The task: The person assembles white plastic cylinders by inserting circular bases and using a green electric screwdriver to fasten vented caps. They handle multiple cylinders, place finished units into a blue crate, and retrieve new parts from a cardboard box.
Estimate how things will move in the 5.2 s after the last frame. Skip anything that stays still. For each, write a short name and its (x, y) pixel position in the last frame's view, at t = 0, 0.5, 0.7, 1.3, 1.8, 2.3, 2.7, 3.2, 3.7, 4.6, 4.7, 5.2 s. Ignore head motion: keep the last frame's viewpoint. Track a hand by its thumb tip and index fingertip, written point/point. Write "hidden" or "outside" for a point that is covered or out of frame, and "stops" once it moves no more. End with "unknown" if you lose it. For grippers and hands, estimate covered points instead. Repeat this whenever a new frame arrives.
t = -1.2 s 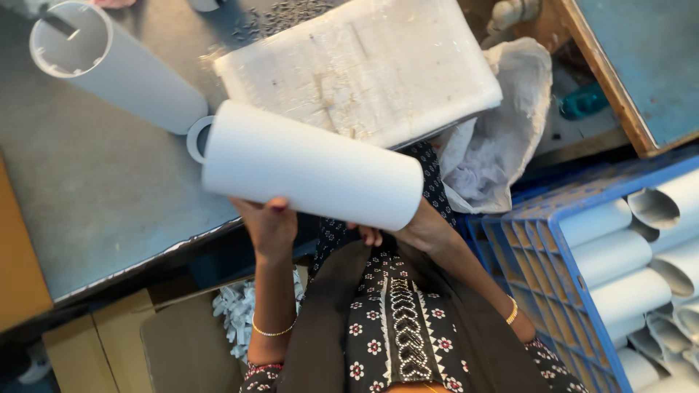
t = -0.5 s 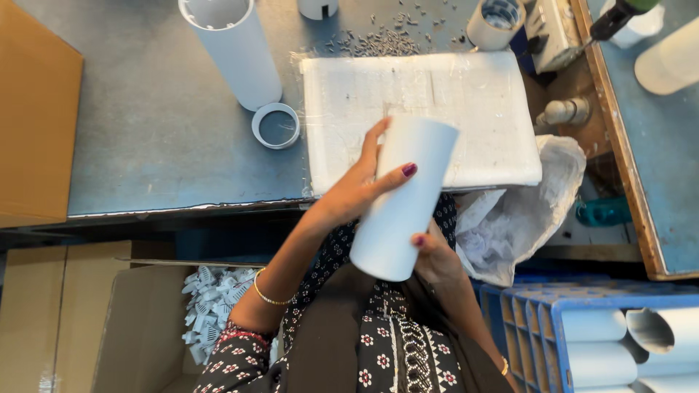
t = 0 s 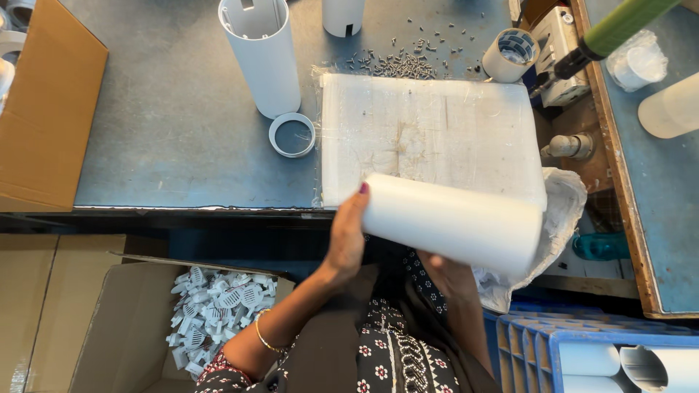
white plastic cylinder: (450, 223) (408, 228) (404, 222) (405, 218) (412, 225) (415, 226) (409, 243) (417, 227) (407, 228) (404, 229) (402, 225) (394, 229)
white plastic ring: hidden hidden hidden hidden hidden (353, 182) (365, 191) (362, 184) (347, 186) (339, 187) (340, 185) (330, 186)
left hand: (362, 188)/(390, 193) (338, 190)/(363, 202) (332, 177)/(352, 186) (336, 171)/(355, 195) (342, 173)/(366, 192) (349, 182)/(372, 196) (360, 199)/(371, 219) (362, 194)/(379, 206) (345, 183)/(366, 199) (337, 179)/(352, 193) (336, 186)/(350, 200) (329, 181)/(345, 191)
right hand: (435, 262)/(426, 221) (471, 258)/(440, 232) (455, 275)/(461, 230) (474, 265)/(466, 221) (453, 278)/(465, 239) (454, 284)/(470, 233) (462, 250)/(425, 253) (485, 238)/(457, 226) (463, 267)/(463, 231) (459, 288)/(477, 238) (470, 262)/(454, 227) (469, 275)/(459, 232)

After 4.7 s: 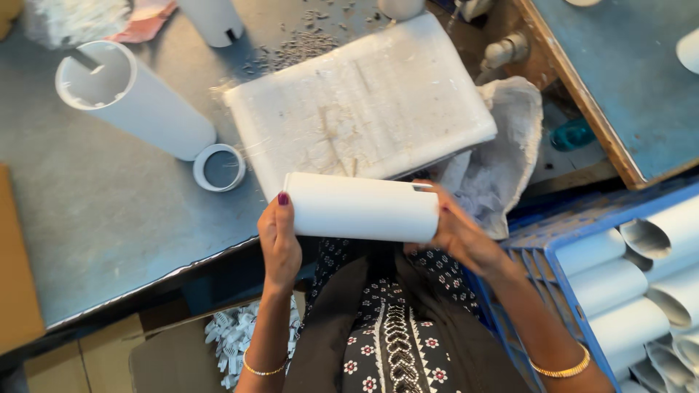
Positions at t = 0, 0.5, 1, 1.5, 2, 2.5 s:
white plastic cylinder: (363, 207) (354, 216) (358, 216) (362, 224) (564, 212) outside
white plastic ring: (287, 194) (279, 200) (279, 209) (292, 200) (245, 168) (182, 195)
left hand: (282, 198)/(305, 203) (274, 196)/(297, 197) (279, 221)/(295, 215) (287, 208)/(300, 218) (207, 161)/(225, 191) (149, 192)/(177, 210)
right hand: (437, 217)/(415, 186) (439, 232)/(417, 191) (443, 195)/(399, 205) (433, 226)/(405, 211) (567, 262)/(640, 231) outside

